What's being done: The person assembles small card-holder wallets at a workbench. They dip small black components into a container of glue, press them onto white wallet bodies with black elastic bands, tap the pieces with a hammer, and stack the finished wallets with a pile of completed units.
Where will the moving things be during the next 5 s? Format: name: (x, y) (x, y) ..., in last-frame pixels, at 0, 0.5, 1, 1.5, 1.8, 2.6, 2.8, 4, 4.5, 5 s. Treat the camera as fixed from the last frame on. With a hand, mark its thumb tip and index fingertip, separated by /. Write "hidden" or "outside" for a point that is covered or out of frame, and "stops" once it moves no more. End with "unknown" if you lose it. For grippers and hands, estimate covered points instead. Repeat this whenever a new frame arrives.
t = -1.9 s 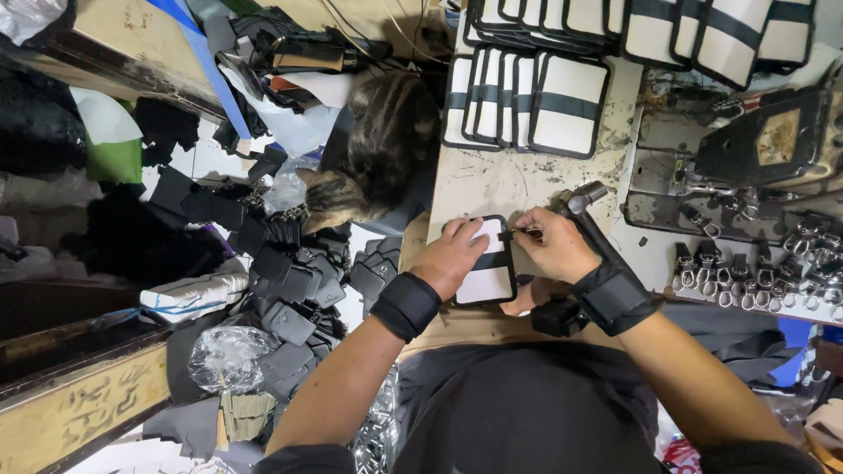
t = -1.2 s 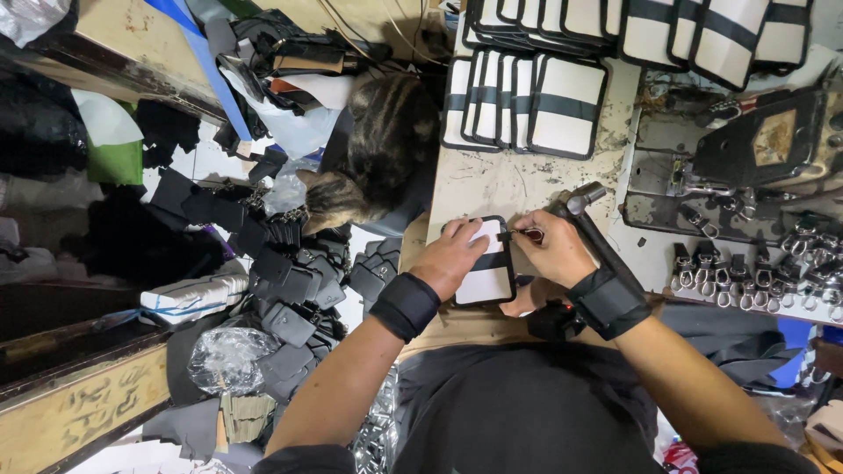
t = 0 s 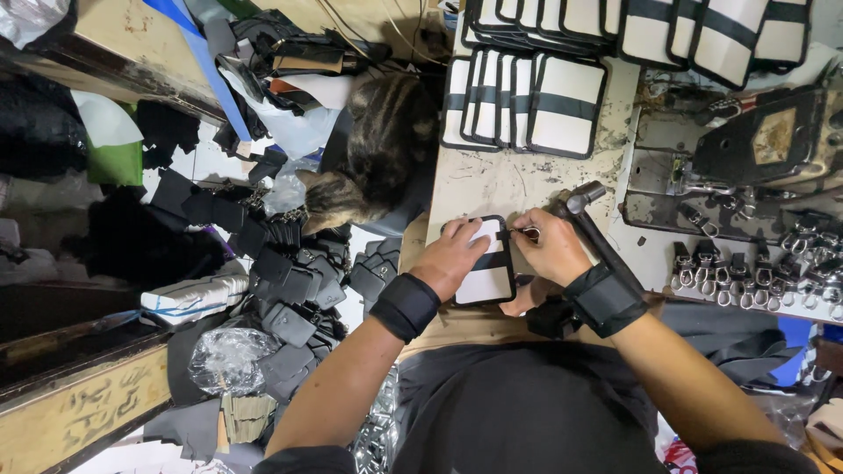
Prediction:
black and white card wallet with elastic band: (482, 261) (483, 262) (483, 262) (482, 263) (482, 263) (489, 223) (478, 206) stops
metal swivel clasp with black tab: (522, 233) (522, 234) (521, 234) (521, 234) (521, 235) (539, 229) (533, 222) (521, 237) (523, 238) (530, 237)
left hand: (466, 252)/(484, 244) (470, 250)/(485, 245) (473, 250)/(496, 234) (472, 247)/(497, 233) (476, 249)/(500, 241) (481, 237)/(476, 239) (489, 234)/(482, 243) (479, 261)/(502, 237) stops
right hand: (514, 236)/(515, 225) (514, 237)/(514, 225) (515, 235)/(512, 224) (515, 239)/(515, 226) (513, 239)/(514, 227) (538, 237)/(530, 219) (541, 227)/(536, 216) (534, 245)/(535, 239) (535, 250)/(537, 236) (595, 244)/(612, 223)

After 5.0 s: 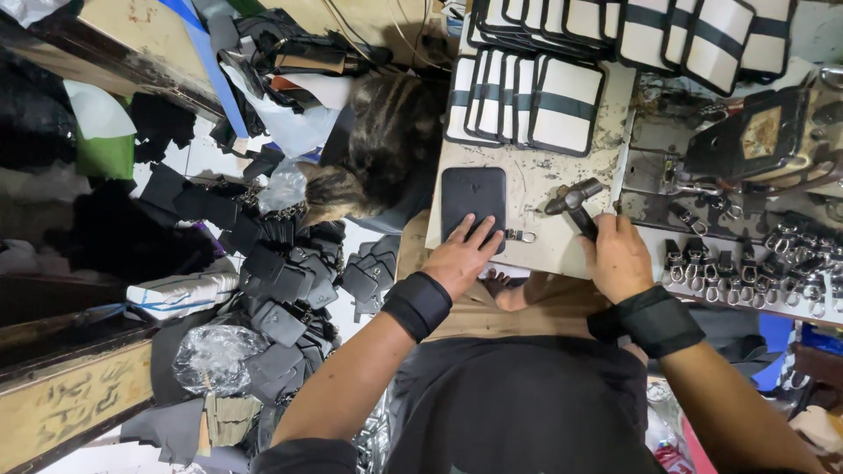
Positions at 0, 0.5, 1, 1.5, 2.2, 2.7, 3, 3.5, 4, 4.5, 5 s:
black and white card wallet with elastic band: (473, 211) (481, 210) (482, 208) (483, 213) (477, 211) (473, 206) (473, 209) (316, 281) (352, 302) hidden hidden
hammer with dark handle: (585, 221) (528, 249) (511, 252) (518, 260) (562, 220) (604, 195) (616, 195) hidden hidden hidden (631, 215)
black and white card wallet with elastic band: (566, 105) (566, 105) (566, 105) (566, 105) (566, 105) (566, 105) (566, 105) (566, 105) (570, 108) (596, 128) (530, 226)
left hand: (476, 258)/(499, 235) (481, 256)/(490, 226) (480, 254)/(486, 225) (477, 247)/(485, 229) (483, 256)/(482, 224) (468, 226)/(439, 187) (465, 221)/(439, 205) (293, 299)/(282, 302) (298, 335)/(297, 348) (364, 268)/(369, 256) (466, 223)/(452, 241)
right hand: (585, 245)/(601, 225) (534, 256)/(545, 246) (521, 263)/(536, 253) (525, 273)/(538, 256) (563, 236)/(574, 227) (601, 216)/(615, 201) (587, 227)/(599, 196) (559, 186)/(566, 162) (558, 179)/(569, 163) (585, 203)/(595, 164) (551, 221)/(569, 234)

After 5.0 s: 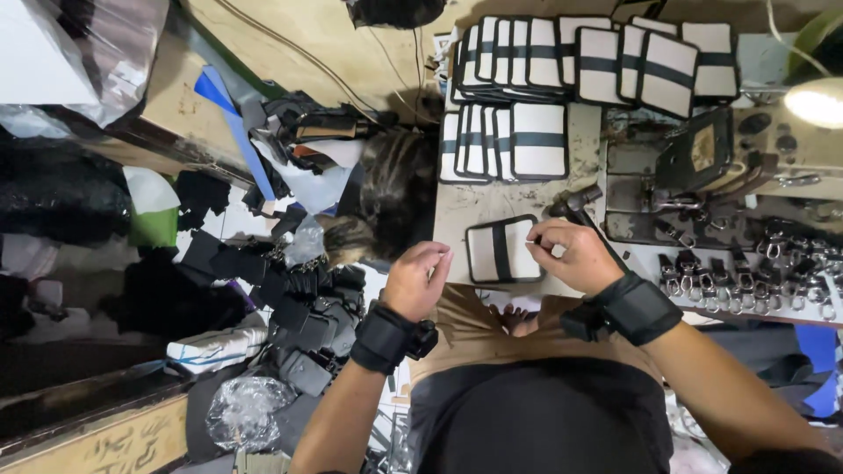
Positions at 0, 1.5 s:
black and white card wallet with elastic band: (503, 250) (494, 276)
left hand: (453, 254)/(443, 272) (486, 277)/(490, 258)
right hand: (530, 248)/(548, 257) (663, 248)/(674, 246)

